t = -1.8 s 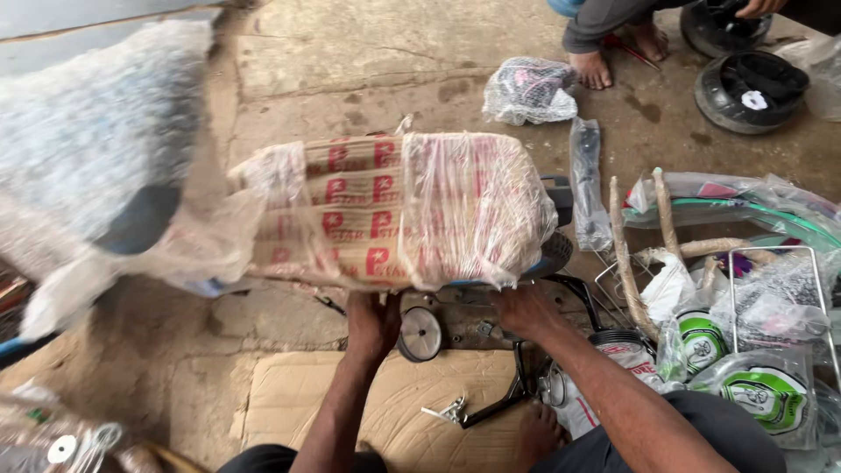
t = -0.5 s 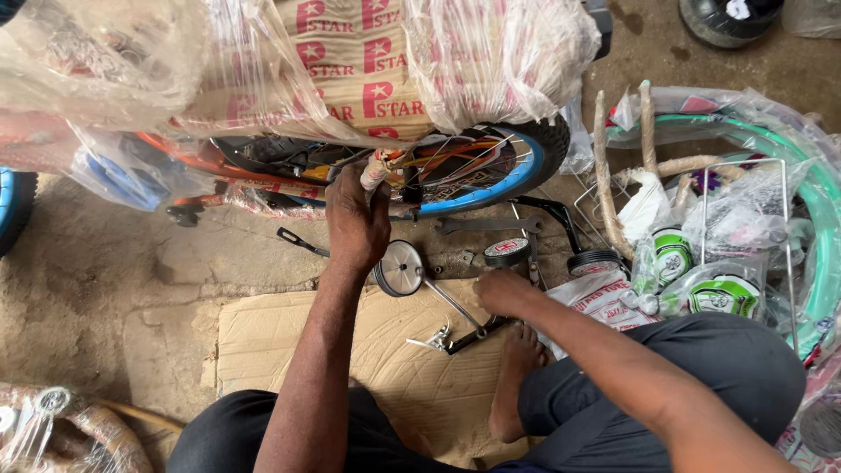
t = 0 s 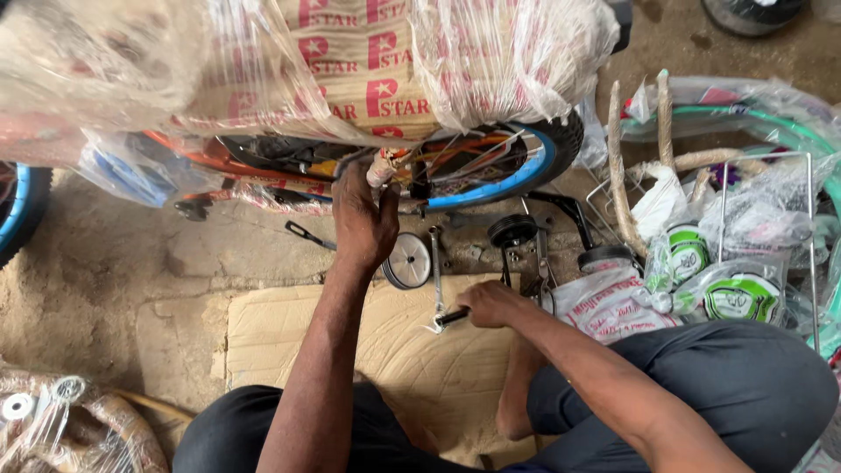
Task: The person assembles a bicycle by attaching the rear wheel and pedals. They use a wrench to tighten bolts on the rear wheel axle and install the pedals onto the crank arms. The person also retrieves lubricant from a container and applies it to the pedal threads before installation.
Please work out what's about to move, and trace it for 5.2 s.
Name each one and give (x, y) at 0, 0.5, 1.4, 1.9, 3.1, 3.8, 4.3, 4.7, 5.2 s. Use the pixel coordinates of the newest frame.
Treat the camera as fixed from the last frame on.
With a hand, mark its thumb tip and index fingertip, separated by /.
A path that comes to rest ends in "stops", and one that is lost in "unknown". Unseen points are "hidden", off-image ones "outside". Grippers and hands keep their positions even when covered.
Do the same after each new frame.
orange bicycle wrapped in plastic and cardboard: (269, 112) (276, 102) (273, 99) (273, 92) (282, 94) (317, 108) (291, 93) (284, 93) (278, 91)
small silver socket wrench: (435, 323) (416, 312) (437, 189) (434, 184) (438, 190) (472, 171) (452, 199) (438, 197) (427, 204)
training wheel with black bracket and red label: (507, 273) (516, 298) stops
left hand: (390, 188)/(379, 159) (397, 186)/(380, 152) (420, 202)/(407, 160) (410, 184)/(409, 160) (410, 179)/(405, 170) (426, 192)/(425, 166) (412, 175)/(408, 171) (414, 185)/(405, 153) (415, 178)/(416, 168)
right hand: (479, 310)/(468, 313) (432, 314)/(422, 302) (431, 190)/(431, 177) (433, 178)/(436, 169) (448, 197)/(450, 182) (503, 161)/(503, 154) (459, 212)/(471, 202) (458, 187)/(448, 180) (425, 190)/(424, 176)

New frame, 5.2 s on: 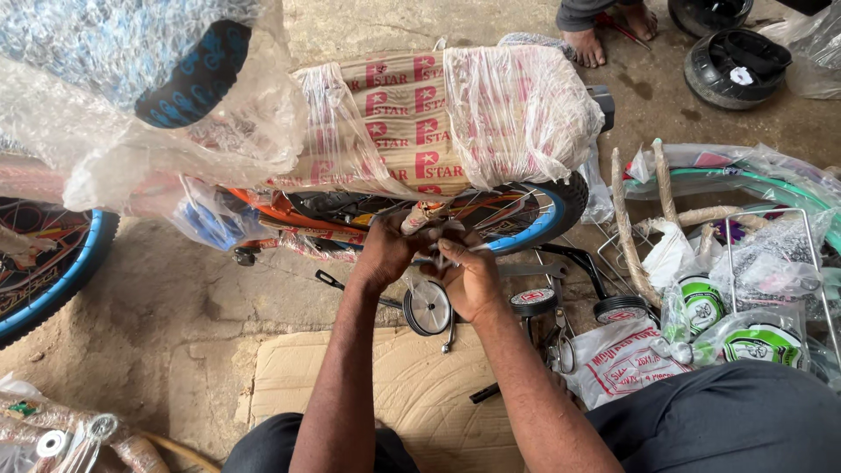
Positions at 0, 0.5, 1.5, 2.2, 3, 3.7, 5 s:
orange bicycle wrapped in plastic and cardboard: (322, 158) (312, 147) (310, 145) (315, 147) (324, 150) (328, 153) (324, 164)
small silver socket wrench: (449, 252) (496, 291) (461, 257) (456, 336) (454, 351) (454, 351) hidden
left hand: (437, 233)/(437, 225) (420, 235)/(421, 211) (429, 230)/(424, 219) (426, 232)/(424, 214) (430, 231)/(427, 209) (431, 232)/(428, 211) (432, 238)/(429, 220)
right hand: (446, 243)/(445, 232) (488, 271)/(486, 266) (466, 251)/(458, 249) (454, 332)/(452, 327) (448, 263)/(459, 253) (441, 264)/(449, 264) (439, 269)/(455, 269)

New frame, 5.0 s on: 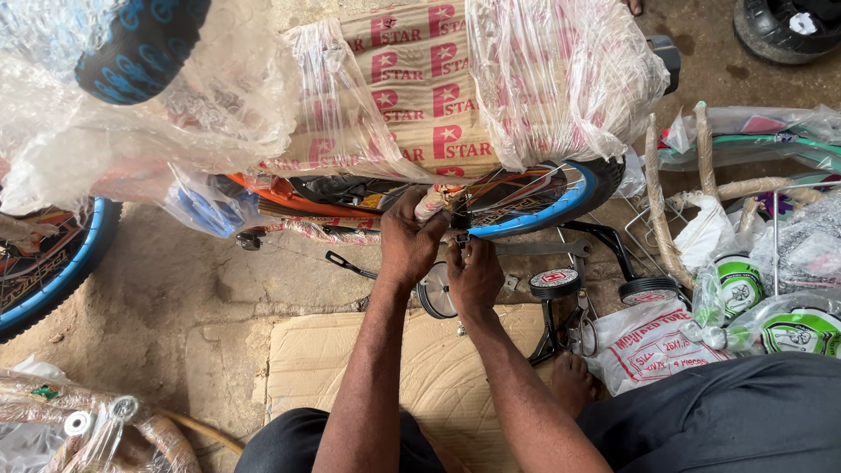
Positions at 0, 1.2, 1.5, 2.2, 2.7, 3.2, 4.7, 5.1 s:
orange bicycle wrapped in plastic and cardboard: (328, 134) (321, 151) (312, 151) (308, 148) (318, 147) (331, 146) (335, 123) (329, 121)
training wheel with black bracket and red label: (549, 321) (549, 321) (549, 321) (549, 321) (549, 321) (549, 321) (537, 316) (478, 346)
white-faced training wheel with bracket: (432, 290) (432, 290) (432, 290) (432, 290) (432, 290) (432, 290) (429, 286) (361, 316)
left hand: (444, 213)/(440, 194) (441, 226)/(434, 212) (436, 224)/(429, 205) (431, 222)/(427, 197) (438, 219)/(436, 201) (442, 218)/(434, 201) (442, 206)/(440, 187) (441, 206)/(436, 184)
right hand: (451, 244)/(468, 244) (461, 257)/(460, 259) (465, 244)/(446, 248) (460, 235)/(449, 237) (470, 230)/(445, 235) (467, 249)/(446, 273) (464, 288)/(469, 277) (459, 300)/(472, 288)

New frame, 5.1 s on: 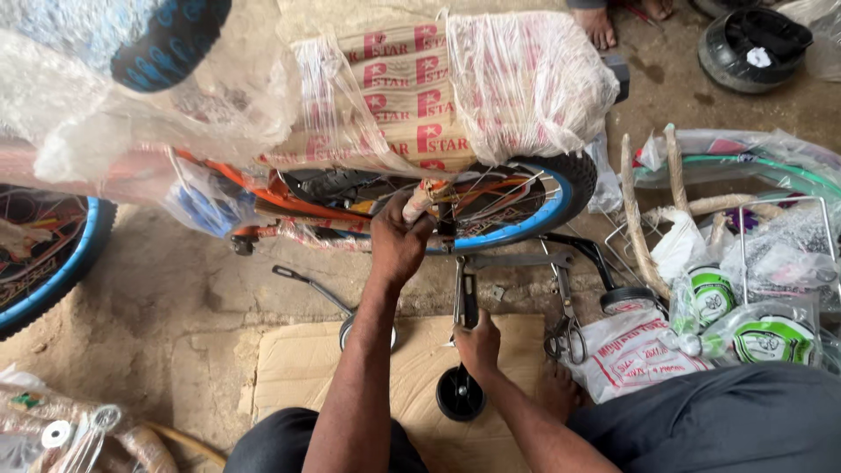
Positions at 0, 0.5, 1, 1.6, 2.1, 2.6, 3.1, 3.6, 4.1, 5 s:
orange bicycle wrapped in plastic and cardboard: (322, 137) (319, 131) (324, 139) (317, 140) (319, 145) (323, 145) (320, 146) (307, 137) (270, 152) (287, 146)
training wheel with black bracket and red label: (465, 355) (481, 355) (442, 327) (449, 316) (445, 321) (439, 298) (438, 303) (426, 304) stops
left hand: (429, 219)/(425, 198) (425, 215)/(425, 187) (429, 219)/(427, 202) (426, 223)/(422, 204) (429, 225)/(424, 207) (429, 227)/(426, 210) (432, 231)/(426, 210) (421, 222)/(415, 200) (398, 224)/(395, 212) (413, 225)/(407, 205)
right hand: (447, 313)/(461, 300) (448, 323)/(452, 306) (444, 270)/(427, 276) (439, 265)/(431, 275) (440, 268)/(433, 281) (441, 257)/(435, 259) (439, 260)/(436, 262) (512, 291)/(515, 286) (451, 316)/(454, 298) (460, 282)/(465, 270)

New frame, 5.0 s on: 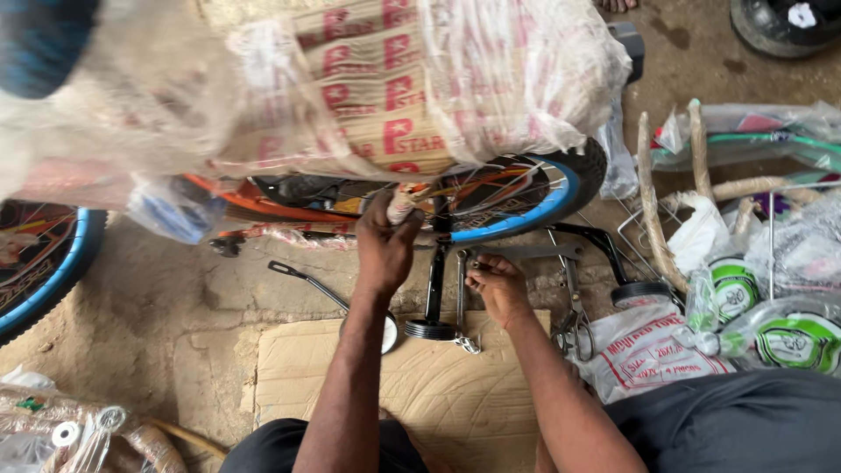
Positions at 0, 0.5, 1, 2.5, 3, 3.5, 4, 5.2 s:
orange bicycle wrapped in plastic and cardboard: (282, 134) (317, 123) (325, 125) (327, 126) (318, 125) stops
small metal axle nut: (474, 265) (453, 245) stops
left hand: (419, 211)/(412, 190) (432, 203)/(426, 189) (435, 207)/(431, 189) (435, 207)/(432, 190) (429, 207)/(426, 186) stops
right hand: (472, 267)/(477, 254) (452, 246)/(463, 241) (451, 244)/(464, 240) (474, 243)/(464, 241) (478, 230)/(456, 233) (475, 234)/(454, 235) (491, 237)/(459, 237) (456, 239)/(443, 242)

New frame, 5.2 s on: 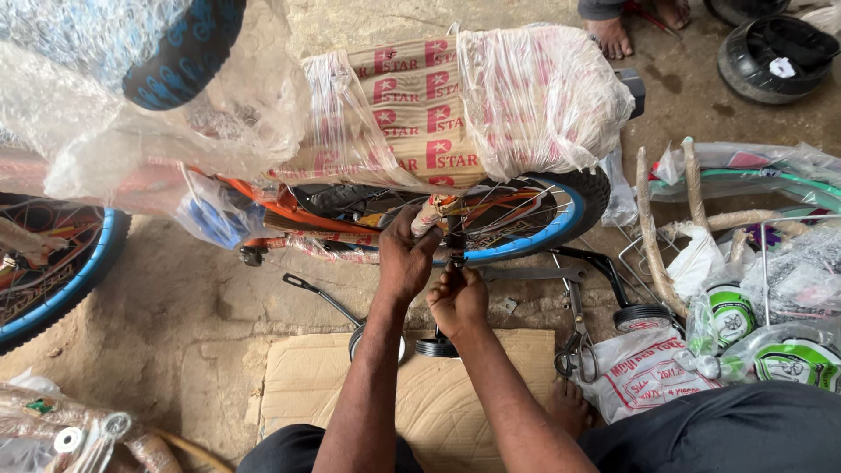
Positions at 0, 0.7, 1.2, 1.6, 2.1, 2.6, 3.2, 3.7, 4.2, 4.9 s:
orange bicycle wrapped in plastic and cardboard: (335, 150) (335, 167) (336, 167) (336, 161) (333, 165) (339, 159) (363, 169) (372, 163) (317, 181) (243, 218)
training wheel with black bracket and red label: (440, 321) (440, 321) (440, 321) (449, 312) (454, 305) (453, 306) (453, 306) (453, 306) (453, 306) (438, 305)
left hand: (436, 230)/(433, 212) (437, 240)/(435, 223) (437, 240)/(436, 221) (437, 236)/(435, 215) (438, 237)/(432, 214) (437, 239)/(429, 203) (462, 233)/(448, 216) (459, 232)/(442, 208) (429, 249)/(413, 226) (470, 336)/(465, 335)
right hand: (461, 261)/(448, 264) (470, 268)/(455, 272) (456, 271)/(463, 270) (428, 269)/(443, 269) (442, 262)/(455, 248) (471, 260)/(479, 254) (463, 256)/(464, 270) (470, 244)/(462, 256) (487, 277)/(486, 278) (523, 295)/(521, 271)

